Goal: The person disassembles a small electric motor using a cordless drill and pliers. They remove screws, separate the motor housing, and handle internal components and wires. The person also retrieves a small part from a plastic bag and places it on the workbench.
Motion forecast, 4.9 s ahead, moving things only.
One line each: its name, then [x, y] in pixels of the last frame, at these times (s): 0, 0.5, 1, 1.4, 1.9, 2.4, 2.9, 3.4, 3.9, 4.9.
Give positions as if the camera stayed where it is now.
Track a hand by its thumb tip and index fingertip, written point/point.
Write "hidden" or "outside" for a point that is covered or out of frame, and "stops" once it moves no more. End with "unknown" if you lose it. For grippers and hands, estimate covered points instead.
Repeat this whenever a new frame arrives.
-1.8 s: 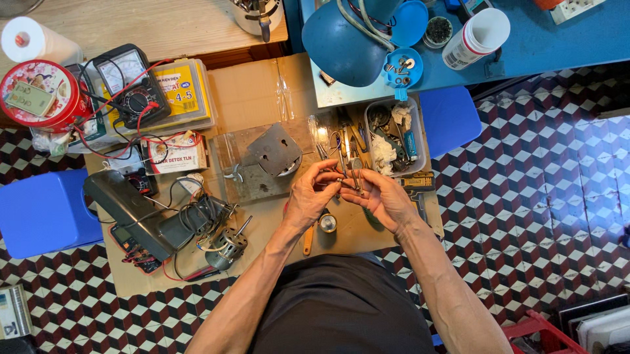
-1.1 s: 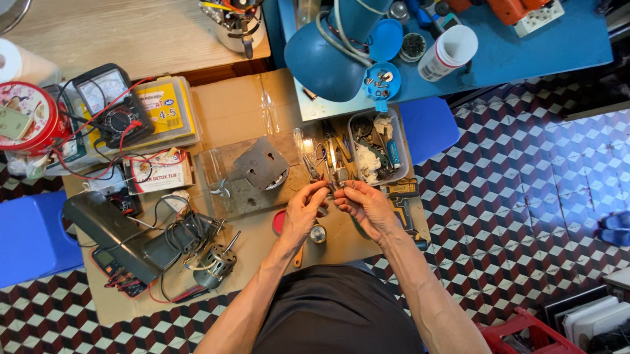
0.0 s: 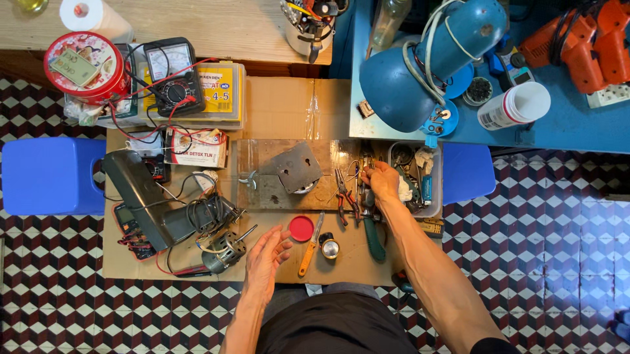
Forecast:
crumpled white tissue: [405, 190] [405, 190] [405, 190] [420, 202] [406, 201] hidden hidden hidden hidden hidden
left hand: [275, 236]/[281, 227] [284, 212]/[300, 204] [295, 209]/[316, 207] [347, 203]/[358, 201] [383, 171]/[395, 183] [368, 213]/[398, 198] [359, 210]/[361, 209] outside outside unknown
right hand: [364, 163]/[370, 152] [398, 164]/[376, 161] [412, 193]/[414, 185] [418, 192]/[420, 190] [405, 237]/[406, 216] [386, 227]/[404, 195] [375, 251]/[347, 210] outside outside unknown

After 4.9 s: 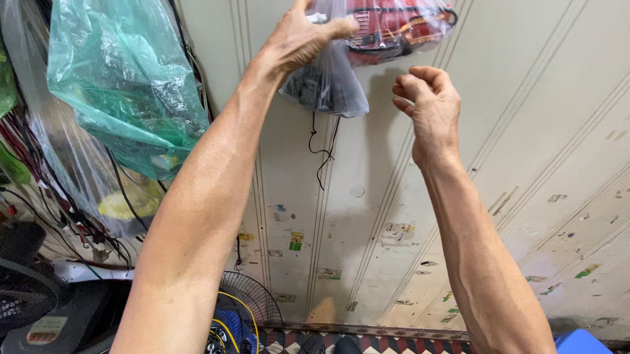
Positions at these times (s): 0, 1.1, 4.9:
crumpled white tissue: [317, 17] outside [231, 106]
translucent plastic bag of dark parts: [325, 79] [325, 71] [261, 143]
left hand: [362, 23]/outside [335, 5]/[330, 2] [253, 80]/[259, 84]
right hand: [408, 77]/[411, 69] [338, 87]/[335, 80] unknown

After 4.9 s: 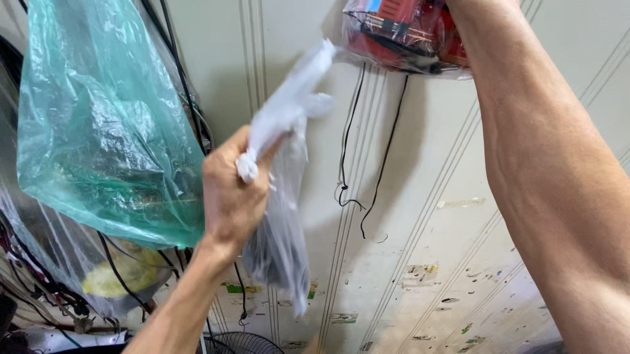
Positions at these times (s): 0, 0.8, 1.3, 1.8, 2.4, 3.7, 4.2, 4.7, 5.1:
crumpled white tissue: [246, 167] [197, 274] outside outside hidden hidden hidden hidden hidden
translucent plastic bag of dark parts: [278, 202] [246, 292] outside outside hidden hidden hidden hidden hidden
left hand: [274, 140]/[279, 141] [232, 237]/[245, 230] outside/[176, 349] outside unknown

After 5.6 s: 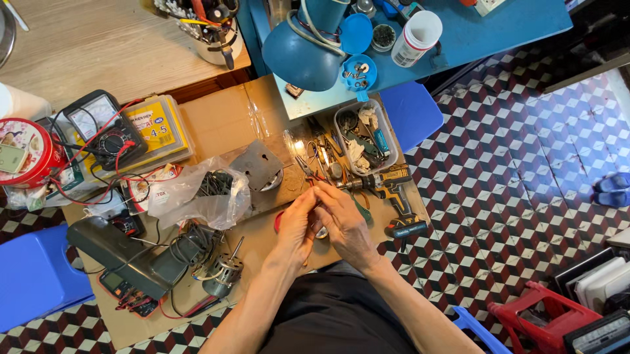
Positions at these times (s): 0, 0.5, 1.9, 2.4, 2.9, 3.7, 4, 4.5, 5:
crumpled white tissue: [313, 181] [353, 153] [361, 147] stops
translucent plastic bag of dark parts: [205, 194] [205, 194] [205, 194] [205, 194] [205, 194] [181, 192] [205, 194] [204, 195] [207, 192]
motor with gray metal mounting plate: [259, 166] [259, 166] [259, 166] [259, 166] [259, 166] [259, 166] [259, 166] [241, 154] [248, 155]
left hand: [311, 194]/[320, 190] [274, 170]/[313, 162] unknown
right hand: [322, 205]/[322, 183] [350, 156]/[353, 137] unknown

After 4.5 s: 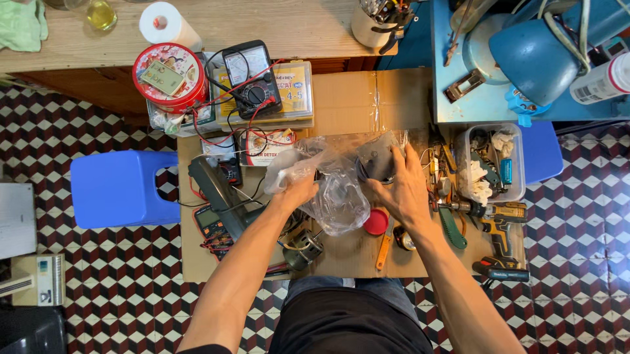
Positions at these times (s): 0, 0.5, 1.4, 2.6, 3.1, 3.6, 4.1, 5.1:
motor with gray metal mounting plate: [380, 158] [380, 162] [413, 169] stops
black rectangular bobbin with copper coil: [464, 86] [464, 86] [451, 100] [429, 178] [419, 176] [420, 171] [430, 155] [427, 145]
left hand: [317, 178]/[328, 148] [345, 191]/[332, 168] [508, 112]/[496, 84] [490, 168]/[495, 168] [458, 169]/[465, 169] [473, 172]/[472, 160] [486, 158]/[483, 143] [484, 139]/[479, 134]
right hand: [371, 184]/[397, 149] [370, 180]/[397, 145] [488, 240]/[510, 219] [542, 181]/[524, 165] [529, 184]/[508, 176] [530, 168]/[483, 168] [505, 167]/[491, 157] [587, 157]/[550, 164]

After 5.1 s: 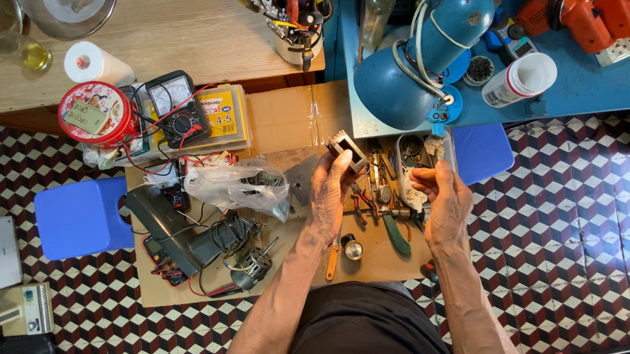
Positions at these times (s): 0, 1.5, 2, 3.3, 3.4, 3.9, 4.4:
black rectangular bobbin with copper coil: [348, 152] [341, 161] [330, 163] [304, 168] [303, 169] [272, 172] [311, 175]
left hand: [344, 155]/[349, 149] [343, 162]/[337, 157] [327, 169]/[329, 159] [300, 176]/[305, 158] [298, 178]/[306, 159] [275, 171]/[270, 166] [305, 176]/[307, 169]
right hand: [443, 163]/[422, 169] [366, 172]/[371, 167] [449, 176]/[451, 181] [354, 192]/[332, 179] [350, 193]/[326, 185] [362, 249]/[364, 252] [374, 202]/[348, 211]

